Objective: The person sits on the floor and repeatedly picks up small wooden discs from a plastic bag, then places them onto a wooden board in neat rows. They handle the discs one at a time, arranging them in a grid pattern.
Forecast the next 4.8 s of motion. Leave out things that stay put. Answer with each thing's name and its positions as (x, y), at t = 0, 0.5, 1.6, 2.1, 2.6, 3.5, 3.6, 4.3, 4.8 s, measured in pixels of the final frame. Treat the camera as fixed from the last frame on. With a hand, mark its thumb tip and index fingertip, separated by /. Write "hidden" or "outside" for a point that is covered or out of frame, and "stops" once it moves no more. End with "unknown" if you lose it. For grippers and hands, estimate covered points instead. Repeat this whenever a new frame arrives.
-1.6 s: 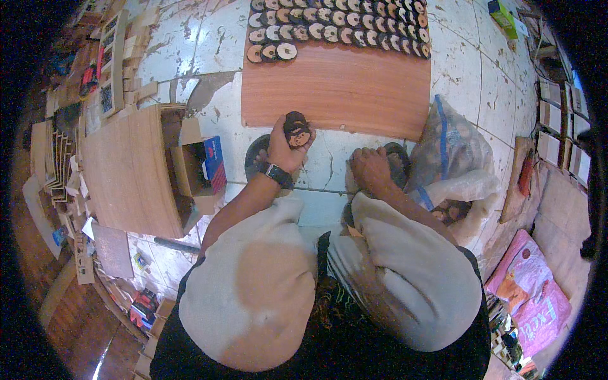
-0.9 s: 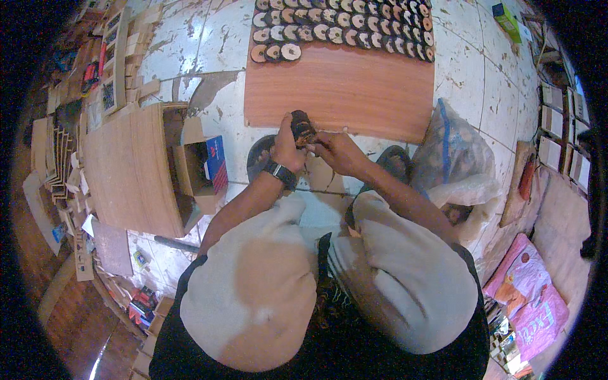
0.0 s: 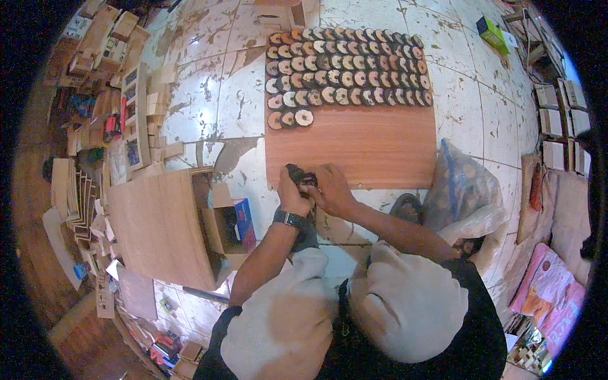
stack of dark-edged wooden discs: (297, 176) (295, 180) (307, 189) (327, 195) (325, 186) (300, 176) (301, 180) (315, 193) (319, 192)
pinkish wooden disc with dark marks: (309, 182) (326, 123) (316, 118) stops
pale wooden disc: hidden hidden hidden hidden (327, 202) (333, 161) (337, 133) (330, 114) (330, 114)
orange wooden disc: hidden hidden hidden hidden hidden (303, 185) (302, 188) (313, 203) (318, 203)
left hand: (282, 167)/(297, 169) (284, 173)/(296, 173) (292, 179)/(311, 178) (318, 183)/(332, 182) (315, 177)/(330, 178) (291, 172)/(306, 170) (288, 176)/(306, 173) (302, 183)/(322, 185) (307, 180)/(323, 185)
right hand: (310, 190)/(311, 172) (326, 119)/(321, 120) (389, 203)/(387, 197) (374, 198)/(375, 191) (338, 214)/(332, 209) (334, 164)/(337, 151) (339, 134)/(342, 125) (360, 165)/(360, 157) (364, 219)/(362, 213)

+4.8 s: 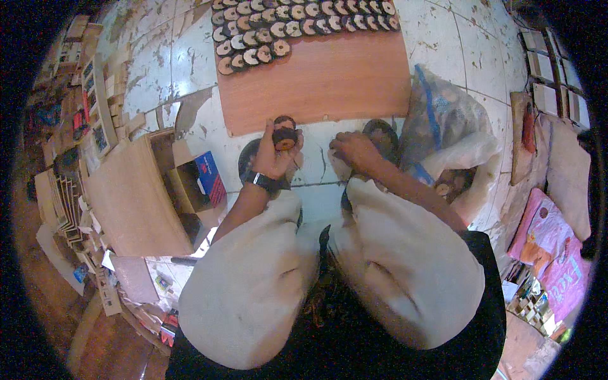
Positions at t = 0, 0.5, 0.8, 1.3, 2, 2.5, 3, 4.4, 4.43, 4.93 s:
stack of dark-edged wooden discs: (284, 131) (268, 139) (255, 145) (273, 144) (299, 143) (302, 114) (305, 112) (282, 134) (281, 133) (298, 132)
orange wooden disc: (284, 143) hidden hidden hidden hidden (301, 125) (306, 117) (296, 48) stops
left hand: (269, 121)/(287, 123) (255, 123)/(269, 124) (246, 131)/(257, 125) (261, 151)/(258, 145) (307, 127)/(312, 131) (289, 96)/(304, 104) (293, 102)/(308, 109) (269, 122)/(284, 124) (269, 121)/(283, 123) (294, 113)/(311, 121)
right hand: (338, 155)/(335, 149) (387, 134)/(388, 124) (417, 144)/(417, 137) (430, 150)/(429, 141) (338, 142)/(337, 125) (333, 129)/(333, 120) (314, 133)/(308, 121) (304, 52)/(307, 49) (304, 53)/(307, 50) (438, 165)/(444, 159)

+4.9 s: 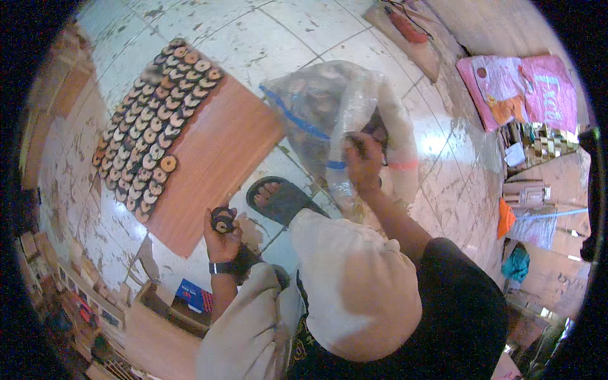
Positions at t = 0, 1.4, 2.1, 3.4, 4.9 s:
stack of dark-edged wooden discs: (222, 220) (235, 219) (243, 215) (242, 211) (224, 259)
cream wooden disc with dark bark: hidden (263, 157) (252, 152) (240, 198) hidden
handful of wooden discs: hidden (266, 151) (245, 187) (245, 203) hidden
left hand: (208, 210)/(225, 204) (220, 205)/(236, 198) (227, 205)/(241, 198) (237, 208)/(236, 194) (229, 258)/(220, 244)
right hand: (340, 148)/(343, 137) (264, 159)/(264, 141) (251, 199)/(243, 170) (245, 183)/(240, 184) (203, 297)/(201, 296)

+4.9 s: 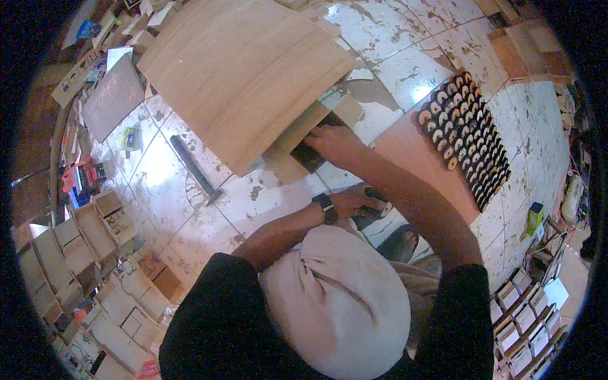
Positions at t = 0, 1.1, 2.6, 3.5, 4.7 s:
stack of dark-edged wooden discs: (374, 199) (367, 208) (403, 193) (413, 195) (398, 184)
cream wooden disc with dark bark: hidden hidden (411, 193) (418, 204) (448, 167)
handful of small dark screws: hidden (310, 140) (440, 214) stops
left hand: (382, 211)/(389, 199) (375, 209)/(384, 197) (407, 181)/(407, 183) (419, 197)/(417, 193) (402, 172)/(404, 178)
right hand: (320, 150)/(317, 145) (309, 142)/(303, 136) (434, 222)/(439, 217) (417, 209)/(416, 205) (446, 193)/(445, 190)

